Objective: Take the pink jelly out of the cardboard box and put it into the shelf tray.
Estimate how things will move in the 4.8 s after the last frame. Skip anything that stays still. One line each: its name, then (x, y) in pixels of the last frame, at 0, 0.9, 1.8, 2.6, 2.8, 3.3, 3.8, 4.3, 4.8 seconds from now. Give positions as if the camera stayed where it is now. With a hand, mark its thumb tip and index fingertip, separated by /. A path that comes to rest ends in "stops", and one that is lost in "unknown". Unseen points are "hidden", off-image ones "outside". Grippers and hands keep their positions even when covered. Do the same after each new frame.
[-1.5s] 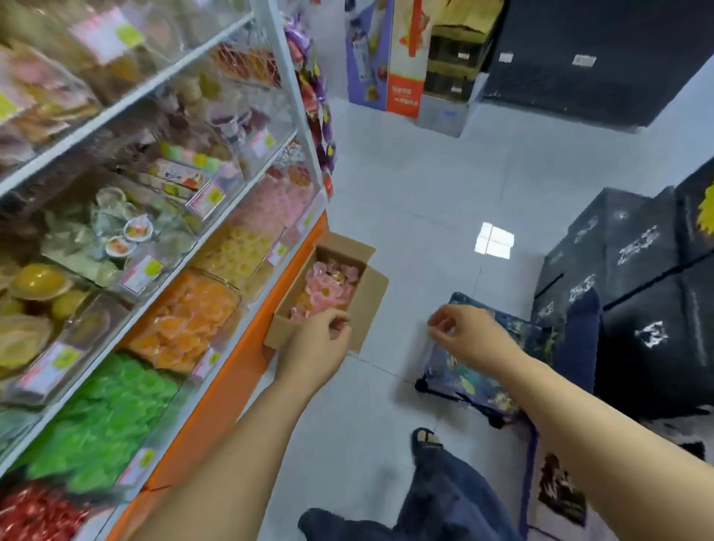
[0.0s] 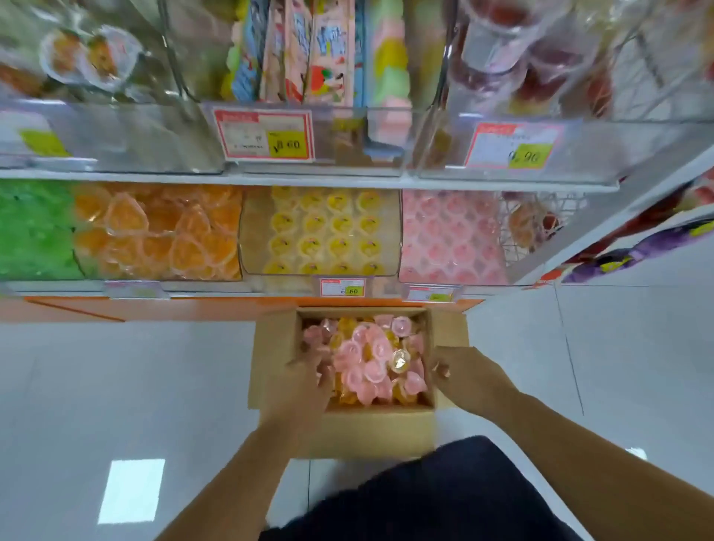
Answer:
handful of pink jelly cups: (368, 351) (368, 351) (347, 350) (377, 337) (406, 332) (460, 244) (448, 247) hidden hidden
left hand: (326, 357)/(332, 350) (313, 356)/(314, 343) (331, 367)/(345, 347) (359, 355)/(374, 335) (381, 355)/(403, 331) (442, 256)/(469, 228) (422, 247)/(442, 232) (457, 235)/(464, 221) (448, 236)/(457, 219)
right hand: (432, 362)/(428, 363) (360, 358)/(354, 335) (352, 357)/(338, 340) (389, 352)/(392, 350) (420, 355)/(421, 351) (468, 268)/(472, 265) (461, 259)/(458, 258) (474, 251)/(477, 251) (464, 243)/(475, 222)

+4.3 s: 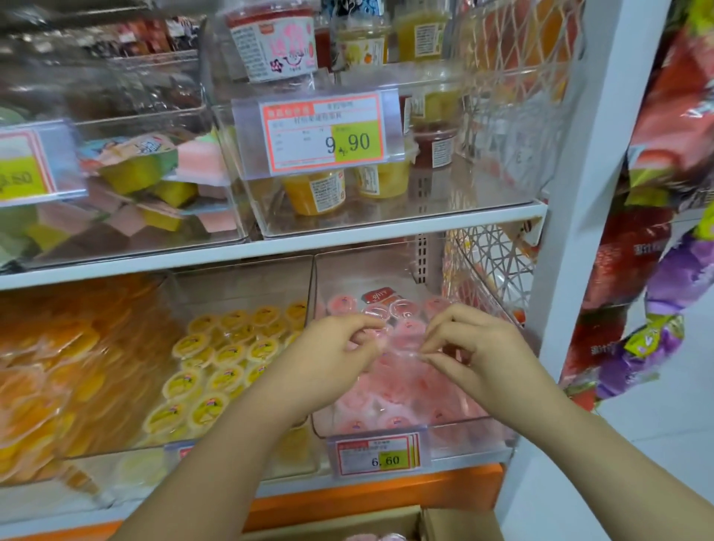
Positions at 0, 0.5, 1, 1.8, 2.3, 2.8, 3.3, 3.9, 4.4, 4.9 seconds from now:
pink jelly cup: (404, 344) (382, 330) (381, 299) (373, 301) stops
pink jelly cup: hidden hidden (381, 384) (381, 376) (376, 325) (390, 332) (407, 298) stops
pink jelly cup: hidden hidden hidden hidden hidden hidden hidden (433, 375) (436, 340) (438, 341)
left hand: (384, 334)/(394, 317) (372, 337)/(372, 308) (312, 313)/(322, 298) (313, 312)/(326, 303) (372, 314)/(375, 292) (386, 319)/(398, 293) (330, 306)/(340, 293) (339, 312)/(351, 292) (435, 324)/(431, 318) (436, 347)/(439, 318)
right hand: (418, 355)/(423, 355) (398, 345)/(403, 310) (388, 304)/(388, 303) (385, 393)/(391, 376) (393, 347)/(389, 328) (405, 332)/(405, 335) (409, 309)/(407, 304) (442, 377)/(435, 364) (452, 350)/(450, 355) (450, 344)/(455, 321)

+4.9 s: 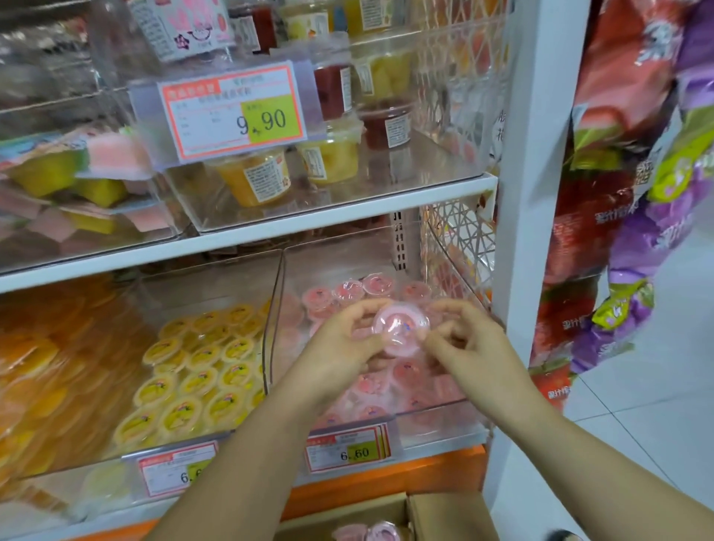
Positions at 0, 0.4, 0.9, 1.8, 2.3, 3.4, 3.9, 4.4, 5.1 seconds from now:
pink jelly cup: (400, 328) (394, 299) (409, 281) stops
left hand: (401, 335)/(403, 304) (374, 310)/(377, 301) (401, 284)/(397, 286) (411, 315)/(414, 278) (458, 373)/(451, 370) (397, 309)/(406, 293) (289, 333)/(307, 312) (280, 330)/(301, 330) (276, 330)/(298, 324)
right hand: (415, 330)/(420, 306) (437, 320)/(425, 291) (493, 309)/(495, 314) (491, 310)/(494, 318) (488, 319)/(490, 321) (489, 315)/(488, 321) (329, 382)/(324, 340) (345, 367)/(332, 334) (380, 324)/(386, 325)

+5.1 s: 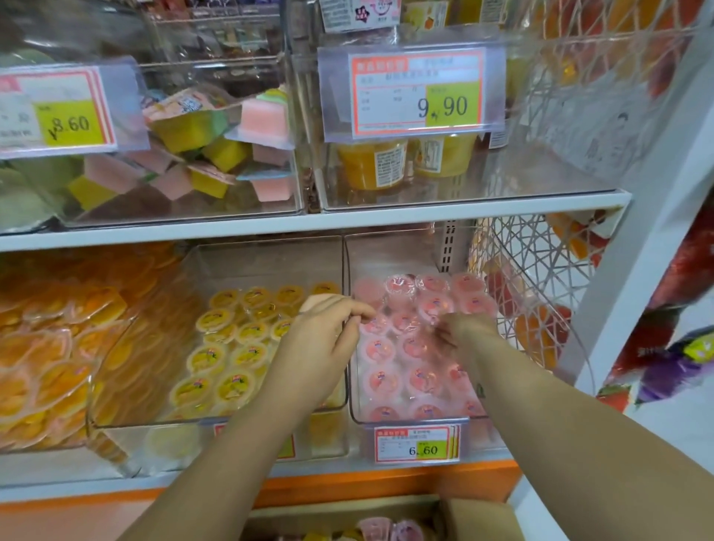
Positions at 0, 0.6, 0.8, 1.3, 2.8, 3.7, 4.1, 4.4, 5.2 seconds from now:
handful of pink jelly cups: hidden hidden hidden hidden outside outside outside outside (384, 536)
left hand: (357, 317)/(377, 314) (356, 316)/(377, 314) (360, 315)/(377, 314) (356, 318)/(373, 313) outside outside outside outside outside/(346, 508)
right hand: (433, 324)/(436, 326) (443, 332)/(437, 288) (450, 329)/(421, 296) (457, 330)/(427, 294) outside outside outside outside outside/(441, 519)

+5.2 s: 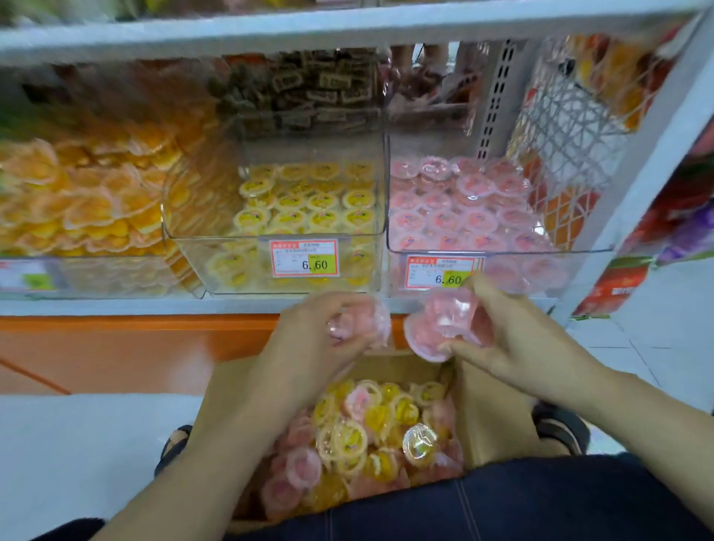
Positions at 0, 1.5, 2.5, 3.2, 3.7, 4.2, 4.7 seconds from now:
handful of pink jelly cups: (413, 323) (492, 187) hidden hidden hidden hidden hidden
pink jelly cup: hidden hidden (454, 242) (454, 242) (460, 181) (445, 156) (412, 163)
left hand: (383, 336)/(382, 303) (489, 183)/(487, 181) (394, 165)/(410, 159) (396, 163)/(414, 157) (408, 160)/(421, 148) (431, 149)/(427, 149) (383, 153)/(397, 148)
right hand: (439, 344)/(463, 310) (507, 208)/(506, 206) (458, 181)/(453, 183) (449, 196)/(436, 194) (464, 202)/(459, 173) (483, 154)/(469, 131) (434, 163)/(425, 154)

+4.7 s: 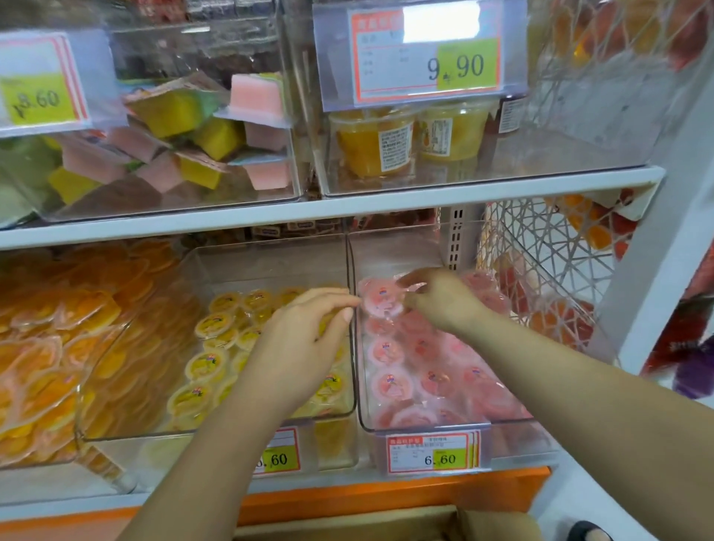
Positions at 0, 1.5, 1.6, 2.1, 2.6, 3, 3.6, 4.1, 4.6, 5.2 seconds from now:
pink jelly cup: (413, 418) (409, 389) (406, 377) (390, 345) stops
pink jelly cup: hidden hidden (492, 395) (492, 395) (492, 395) (492, 395) (474, 368) (472, 344) (447, 335) (425, 311)
left hand: (347, 308)/(363, 297) (346, 308)/(365, 296) (347, 309)/(366, 297) (348, 310)/(367, 296) (348, 311)/(367, 298) (349, 315)/(364, 297) (377, 355)/(394, 342) (440, 327)/(452, 324) (369, 289)/(395, 283) (358, 292)/(373, 281)
right hand: (405, 294)/(396, 283) (412, 369)/(408, 372) (414, 361)/(409, 360) (403, 349)/(406, 343) (399, 360)/(403, 360) (431, 340)/(429, 334) (485, 370)/(467, 346) (482, 331)/(463, 325) (447, 330)/(443, 322) (431, 308)/(400, 301)

